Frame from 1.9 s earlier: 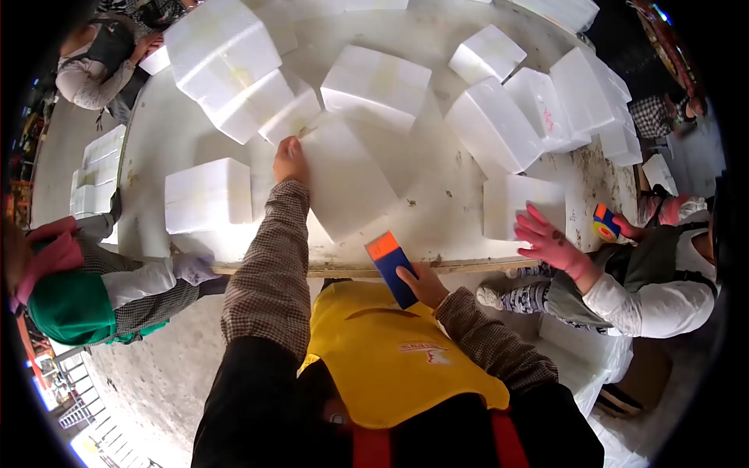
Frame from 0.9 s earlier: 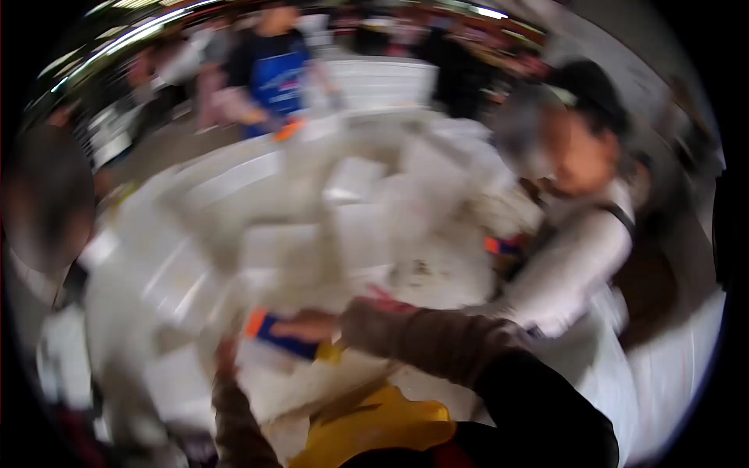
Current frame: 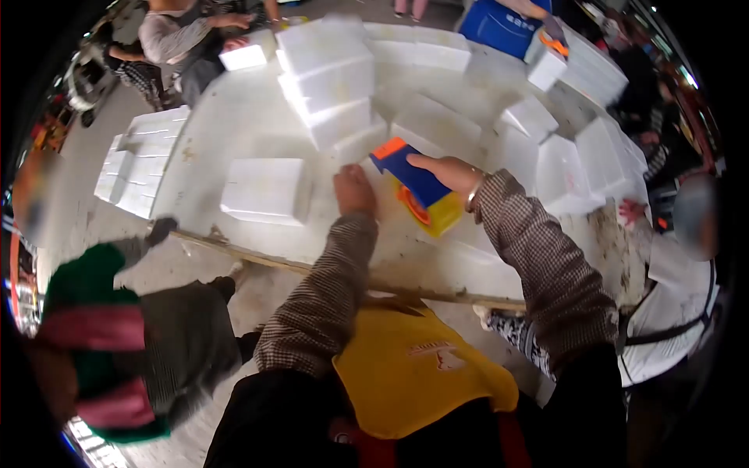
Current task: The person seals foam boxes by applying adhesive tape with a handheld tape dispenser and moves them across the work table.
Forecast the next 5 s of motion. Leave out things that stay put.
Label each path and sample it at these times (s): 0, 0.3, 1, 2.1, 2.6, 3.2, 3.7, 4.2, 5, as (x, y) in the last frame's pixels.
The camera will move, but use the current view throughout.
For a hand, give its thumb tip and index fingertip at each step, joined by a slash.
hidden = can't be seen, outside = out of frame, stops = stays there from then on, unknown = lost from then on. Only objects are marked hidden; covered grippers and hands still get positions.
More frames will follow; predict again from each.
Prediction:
blue and orange tape dispenser: (412, 178) (448, 240) (425, 264) (528, 243) (477, 252) (428, 216) (371, 195) (317, 191) (543, 202)
white foam box: (386, 197) (394, 181) (394, 185) (212, 124) stops
white foam box: (477, 228) (477, 228) (477, 228) (468, 220) (388, 172) (341, 167) (324, 169) (273, 149) (273, 149)
left hand: (356, 166)/(355, 170) (354, 163)/(350, 166) (398, 176)/(385, 144) (401, 218)/(395, 198) (423, 228)/(440, 208) (357, 218)/(368, 207) (278, 131)/(283, 136) (269, 131)/(266, 133) (499, 153)/(493, 150)
right hand: (409, 160)/(408, 188) (451, 232)/(448, 257) (421, 254)/(432, 261) (524, 240)/(531, 254) (458, 250)/(463, 255) (426, 227)/(435, 224) (343, 163)/(354, 166) (304, 189)/(307, 195) (554, 196)/(558, 198)

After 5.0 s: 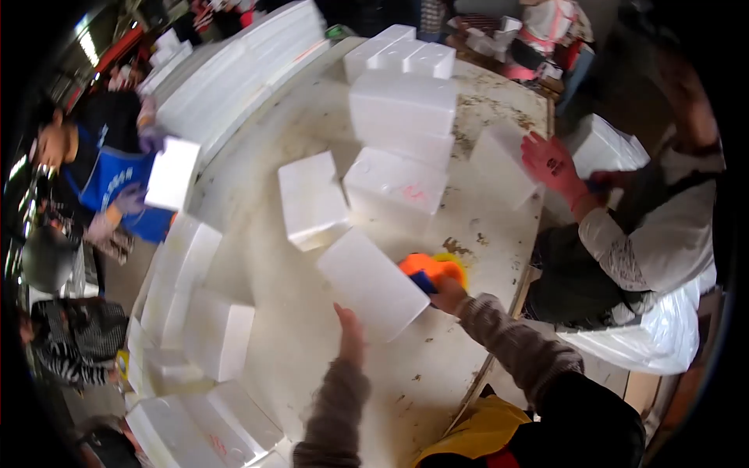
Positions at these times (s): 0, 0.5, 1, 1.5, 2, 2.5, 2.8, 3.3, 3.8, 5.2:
blue and orange tape dispenser: (431, 274) (428, 403) (373, 332) (427, 363) (421, 387) outside outside outside (438, 459) (358, 425)
white foam box: (372, 284) (367, 380) (364, 398) (378, 413) (383, 435) (380, 436) (380, 436) (380, 436) (380, 436) (326, 404)
left hand: (347, 308)/(337, 299) (340, 393)/(318, 385) (384, 436)/(370, 422) (366, 462)/(341, 445) (385, 448)/(351, 450) outside outside (311, 402)/(311, 400) (352, 406)/(344, 395) (338, 432)/(303, 403)
right hand: (430, 254)/(433, 243) (428, 380)/(423, 362) (379, 347)/(365, 342) (423, 381)/(420, 357) (417, 403)/(417, 385) outside outside outside (445, 461)/(438, 459) (352, 430)/(373, 432)

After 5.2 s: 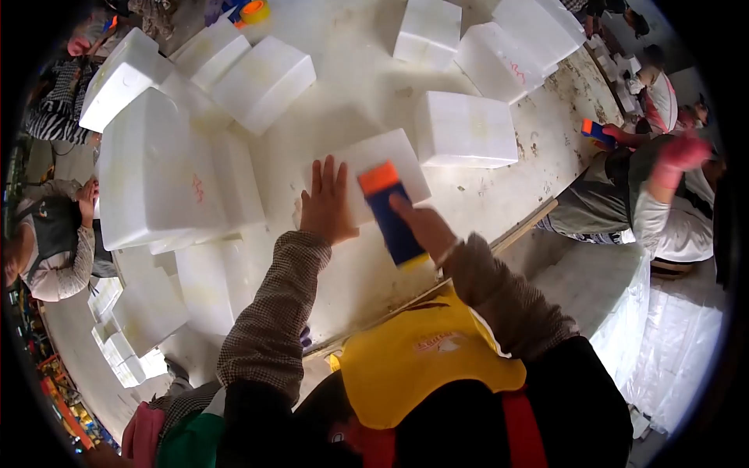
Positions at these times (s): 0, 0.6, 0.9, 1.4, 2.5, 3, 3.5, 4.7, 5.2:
blue and orange tape dispenser: (392, 214) (389, 253) (365, 199) (357, 183) hidden hidden (472, 310) (400, 317) (406, 313)
white foam box: (365, 178) (347, 128) (345, 121) (340, 111) hidden hidden hidden (347, 257) (358, 257)
left hand: (352, 223)/(342, 165) (313, 120)/(325, 111) (308, 108)/(322, 109) (301, 94)/(306, 94) unknown
right hand: (390, 212)/(395, 236) (390, 247)/(390, 257) (355, 179)/(368, 194) (348, 172)/(366, 181) unknown

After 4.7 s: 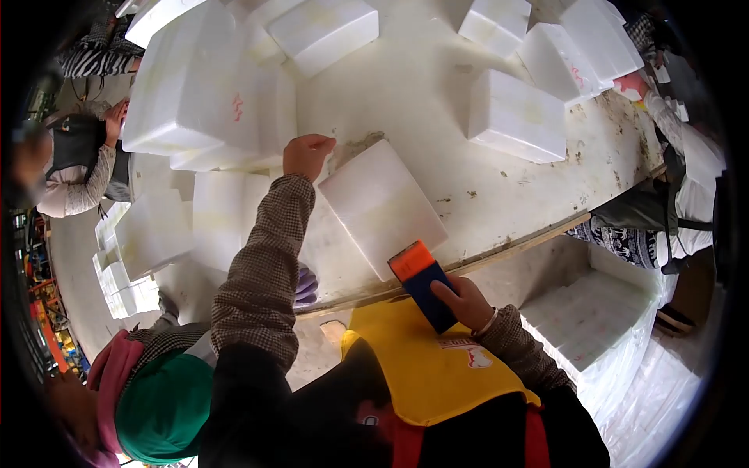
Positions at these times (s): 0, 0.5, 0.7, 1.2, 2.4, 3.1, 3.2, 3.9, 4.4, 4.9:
blue and orange tape dispenser: (424, 284) (429, 283) (437, 293) (402, 244) (416, 157) (437, 271) (434, 268) (479, 214) (444, 176) (469, 298)
white foam box: (382, 207) (392, 210) (393, 213) (361, 176) (406, 181) (420, 177) (417, 175) (413, 206) (434, 207) (431, 177)
left hand: (333, 143)/(328, 146) (372, 139)/(357, 150) (388, 141)/(358, 168) (358, 104)/(340, 114) (366, 94)/(379, 116) (392, 99)/(387, 121) (390, 104)/(387, 124) (366, 168)/(366, 173) (378, 158)/(377, 153) (371, 140)/(371, 137)
right hand: (433, 286)/(428, 288) (436, 283)/(428, 283) (442, 295)/(437, 290) (409, 248)/(405, 237) (414, 141)/(416, 169) (444, 272)/(436, 275) (444, 271)/(436, 273) (471, 162)/(457, 197) (433, 125)/(415, 155) (476, 303)/(467, 300)

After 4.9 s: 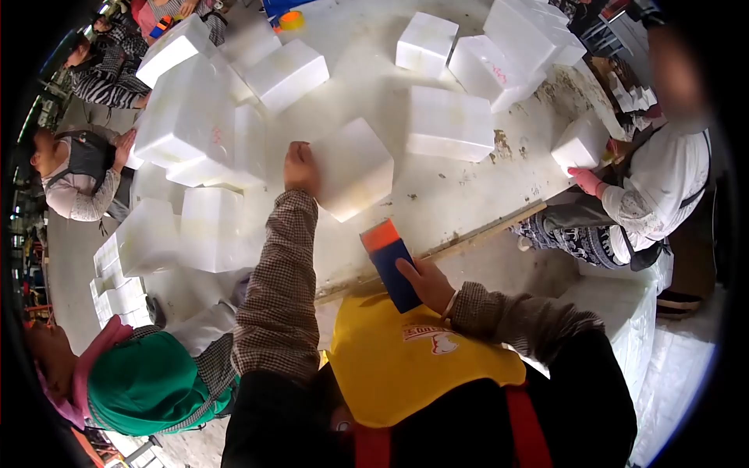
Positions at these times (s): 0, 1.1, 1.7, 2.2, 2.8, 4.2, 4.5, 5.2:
blue and orange tape dispenser: (393, 264) (401, 231) (271, 226) (504, 199) (436, 139) (509, 164) (463, 176) (469, 177)
white foam box: (351, 168) (370, 200) (189, 240) (190, 232) stops
white foam box with red writing: (486, 70) (486, 70) (486, 70) (486, 70) (486, 70) (457, 175) (410, 213) (414, 212)
white foam box: (451, 123) (451, 123) (451, 123) (451, 123) (370, 134) (319, 145) (319, 145) (301, 93)
left hand: (305, 146)/(307, 146) (351, 204)/(326, 168) (180, 283)/(187, 260) (322, 225)/(326, 229) (344, 130)/(317, 120) (434, 164)/(405, 158) (366, 204)/(355, 208) (319, 132)/(326, 140)
right hand: (396, 264)/(396, 270) (379, 207)/(377, 197) (280, 252)/(280, 224) (491, 196)/(502, 196) (427, 145)/(426, 142) (494, 157)/(495, 152) (451, 188)/(456, 172) (459, 194)/(468, 182)

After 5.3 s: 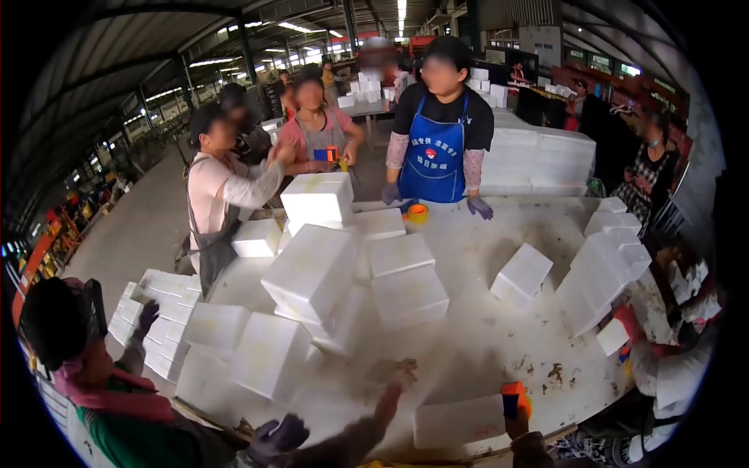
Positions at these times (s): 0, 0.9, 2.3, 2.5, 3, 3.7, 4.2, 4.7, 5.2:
blue and orange tape dispenser: (514, 402) (516, 424) outside outside (432, 466) (429, 458) (429, 432) (437, 362) (432, 392)
white foam box with red writing: (460, 422) (438, 414) (429, 412) (429, 412) (429, 412) (436, 415) (432, 383) (439, 359) (436, 359)
left hand: (410, 382)/(408, 380) (439, 432)/(438, 409) (423, 365)/(422, 364) (428, 360)/(427, 360) (430, 388)/(426, 387) (425, 424)/(420, 393) (396, 411)/(410, 386) (416, 390)/(418, 344) (413, 376)/(419, 345)
right hand: (502, 414)/(514, 405) (508, 442)/(514, 424) outside outside/(439, 467) outside/(432, 464) (425, 464)/(428, 458) (425, 436)/(429, 433) (435, 347)/(432, 363) (431, 385)/(429, 400)

